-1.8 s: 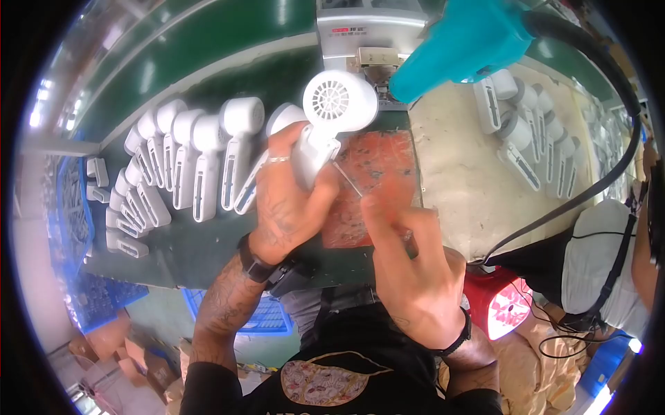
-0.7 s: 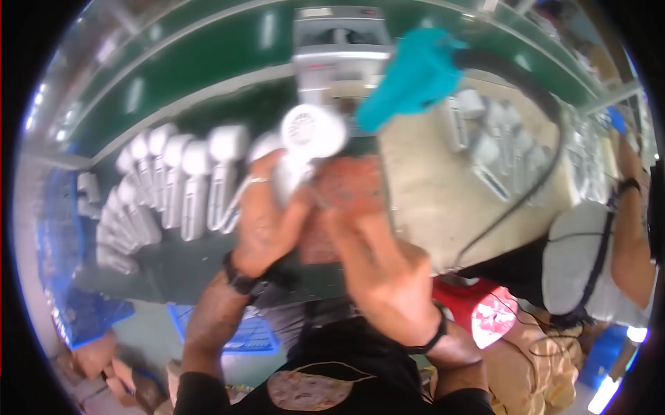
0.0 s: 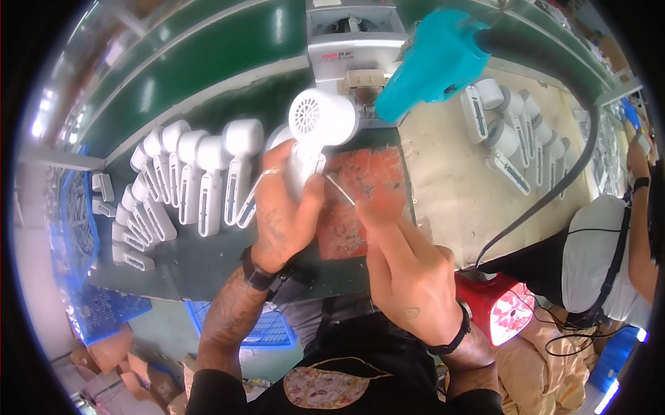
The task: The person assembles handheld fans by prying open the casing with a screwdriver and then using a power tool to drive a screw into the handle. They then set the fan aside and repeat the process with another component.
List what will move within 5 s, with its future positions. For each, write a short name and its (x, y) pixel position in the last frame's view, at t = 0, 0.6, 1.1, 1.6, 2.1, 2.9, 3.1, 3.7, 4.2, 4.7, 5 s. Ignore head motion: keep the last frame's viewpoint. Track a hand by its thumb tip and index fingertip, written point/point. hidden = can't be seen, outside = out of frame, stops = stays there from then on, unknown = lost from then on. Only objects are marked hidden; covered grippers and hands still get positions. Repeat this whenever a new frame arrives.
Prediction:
white handheld fan: (312, 143) (313, 143) (316, 143) (318, 146) (320, 148) (319, 146) (330, 154) (314, 142) stops
right hand: (382, 243)/(365, 215) (376, 237)/(359, 206) (378, 240)/(360, 207) (379, 242)/(361, 209) (374, 245)/(359, 208) (378, 247)/(358, 210) (376, 244)/(357, 205) (378, 242)/(362, 213) (373, 236)/(357, 203) (378, 245)/(362, 212) (376, 245)/(360, 212)

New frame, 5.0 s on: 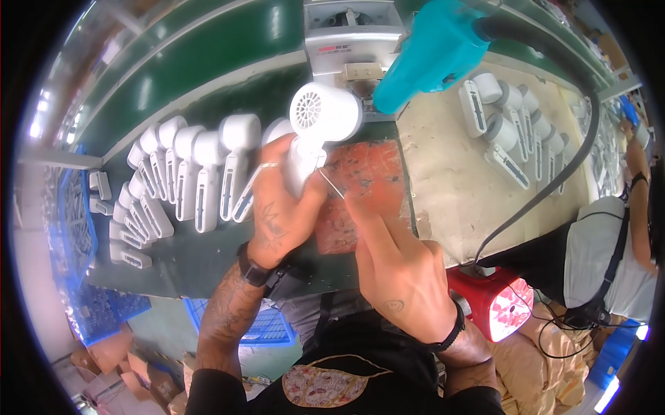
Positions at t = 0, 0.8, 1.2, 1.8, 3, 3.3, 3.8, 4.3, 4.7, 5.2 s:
white handheld fan: (313, 140) (292, 129) (291, 134) (286, 134) (393, 178) (394, 177) (392, 179) (405, 242) (230, 257) (117, 280)
small green-handled screwdriver: (339, 193) (393, 204) (406, 232) stops
teal electric screwdriver: (434, 54) (434, 54) (434, 54) (455, 77) (503, 154) (487, 147) (478, 144) (546, 250) (498, 268) (476, 276)
left hand: (316, 176)/(296, 138) (316, 166)/(280, 133) (312, 165)/(299, 137) (311, 161)/(297, 134) (382, 186)/(398, 157) (383, 186)/(396, 159) (385, 186)/(395, 158) (408, 242)/(404, 210) (278, 251)/(250, 227) (135, 261)/(123, 265)
right hand: (373, 239)/(356, 205) (405, 229)/(401, 191) (414, 206)/(429, 172) (415, 94)/(430, 51) (512, 168)/(448, 121) (479, 159)/(436, 128) (447, 162)/(427, 146) (599, 260)/(541, 192) (619, 288)/(575, 245) (587, 261)/(524, 223)

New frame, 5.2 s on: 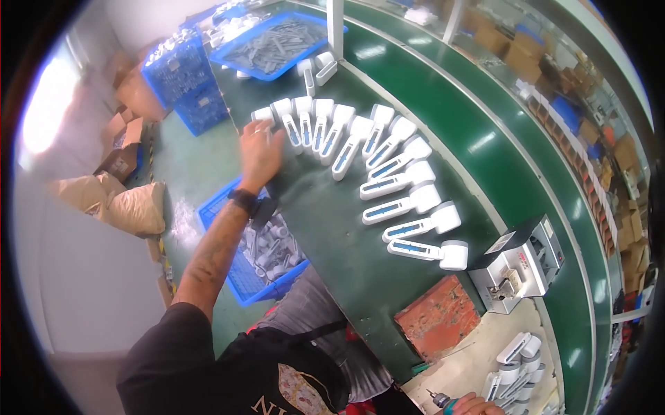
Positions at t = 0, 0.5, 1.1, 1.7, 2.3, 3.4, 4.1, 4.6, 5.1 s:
white handheld fan: (263, 120) (255, 116) (255, 116) (226, 173) hidden hidden hidden hidden hidden
teal electric screwdriver: (453, 407) (457, 410) (460, 400) (473, 409) outside (473, 411) (462, 413) (465, 410) outside
bunch of four white handheld fans: (314, 124) (304, 119) (247, 225) hidden hidden hidden hidden hidden hidden
bunch of three white handheld fans: (422, 226) (422, 226) (422, 226) (422, 226) (422, 226) (422, 226) (253, 188) hidden hidden
left hand: (280, 134)/(269, 119) (309, 150)/(294, 129) (235, 223)/(222, 214) (227, 199)/(220, 196) (398, 188)/(394, 143) (354, 220)/(362, 186) (229, 220)/(233, 205) (234, 186)/(230, 174) (390, 282)/(407, 270)
right hand: outside/(488, 408) outside/(474, 399) outside/(478, 386) outside/(473, 385) outside/(463, 395) outside/(467, 385) (461, 391)/(447, 384) (462, 414)/(460, 381) outside/(469, 398)

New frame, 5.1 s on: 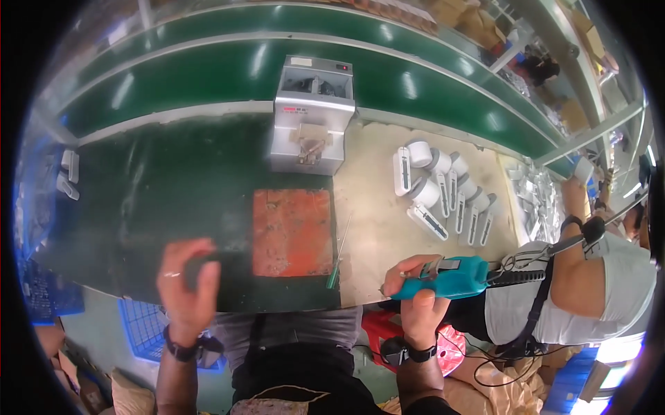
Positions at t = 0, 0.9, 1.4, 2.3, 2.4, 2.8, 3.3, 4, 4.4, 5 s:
teal electric screwdriver: (445, 279) (461, 228) (386, 222) (382, 60) (391, 59) outside outside (449, 9) (492, 115) (429, 151)
white handheld fan: (406, 166) (401, 174) (335, 228) (320, 225) (322, 223) (329, 221) (332, 220) (333, 228) (329, 220) (330, 222)
left hand: (208, 266)/(205, 244) (388, 178)/(378, 167) (326, 234)/(324, 217) (318, 233)/(323, 204) (317, 235)/(321, 205) (317, 232)/(323, 200) (318, 231)/(325, 199) (316, 243)/(321, 218) (317, 228)/(321, 213) (322, 233)/(326, 205)
right hand: (425, 301)/(404, 264) (435, 249)/(421, 226) (423, 243)/(403, 219) (328, 123)/(323, 122) (327, 123)/(321, 123) (353, 120)/(344, 123) (340, 112)/(333, 114) (404, 163)/(390, 142) (403, 148)/(404, 139) (391, 191)/(403, 180)

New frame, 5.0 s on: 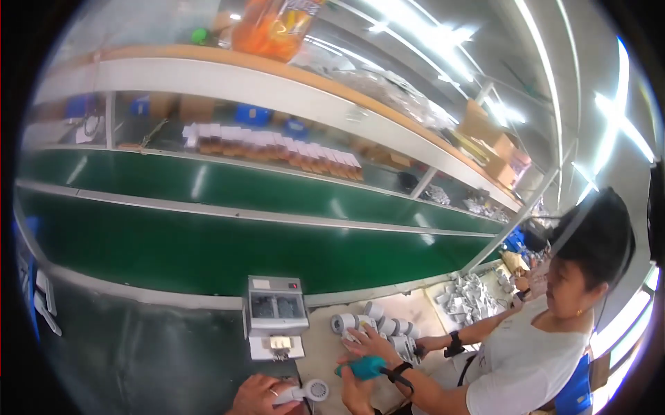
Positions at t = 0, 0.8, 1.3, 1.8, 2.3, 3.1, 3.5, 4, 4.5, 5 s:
teal electric screwdriver: (364, 367) (349, 389) (349, 389) (349, 389) (349, 389) (350, 370) (362, 368) (323, 360) (301, 349) (326, 385)
white handheld fan: (301, 393) (305, 408) (308, 404) (305, 395) (316, 411) (306, 401) (304, 397) (296, 398) (286, 399) (293, 398)
right hand: (340, 366)/(347, 355) outside outside outside outside (331, 365)/(336, 349) (346, 360)/(338, 352) (314, 350)/(300, 337) (293, 334)/(286, 330) (326, 374)/(313, 360)

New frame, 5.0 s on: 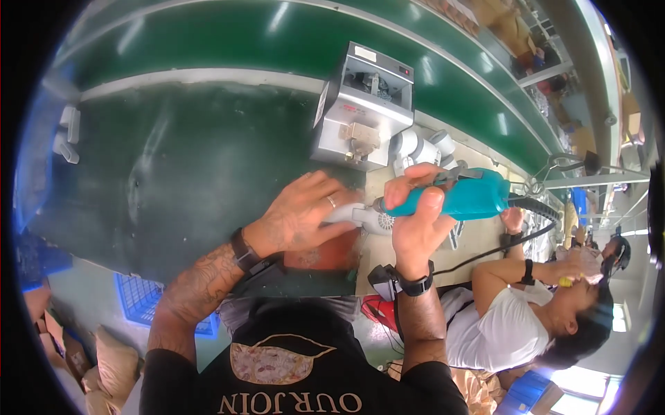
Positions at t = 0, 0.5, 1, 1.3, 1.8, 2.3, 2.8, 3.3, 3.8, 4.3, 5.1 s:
teal electric screwdriver: (457, 196) (451, 192) (448, 181) (449, 129) (457, 189) (445, 232) (436, 220) (510, 311) (483, 324) (479, 320) (470, 306)
white handheld fan: (362, 216) (359, 214) (359, 214) (358, 212) (363, 216) (356, 214) (336, 211) (231, 169) (181, 158) stops
white handheld fan: (401, 150) (401, 150) (401, 150) (401, 150) (401, 150) (401, 150) (401, 150) (401, 150) (400, 146) (394, 156) (358, 230)
left hand: (349, 225)/(356, 200) (348, 227)/(356, 202) (347, 225)/(354, 201) (346, 224)/(356, 200) (345, 219)/(356, 199) (343, 220)/(355, 201) (336, 221)/(351, 197) (224, 198)/(219, 174) (422, 195)/(416, 165) (405, 196)/(409, 174) (349, 241)/(354, 220)
right hand: (435, 189)/(411, 168) (412, 190)/(394, 179) (415, 171)/(396, 169) (419, 112)/(403, 109) (427, 169)/(403, 159) (421, 219)/(402, 194) (375, 208)/(375, 201) (467, 315)/(446, 275) (432, 326)/(416, 282) (425, 319)/(408, 279) (443, 294)/(415, 244)

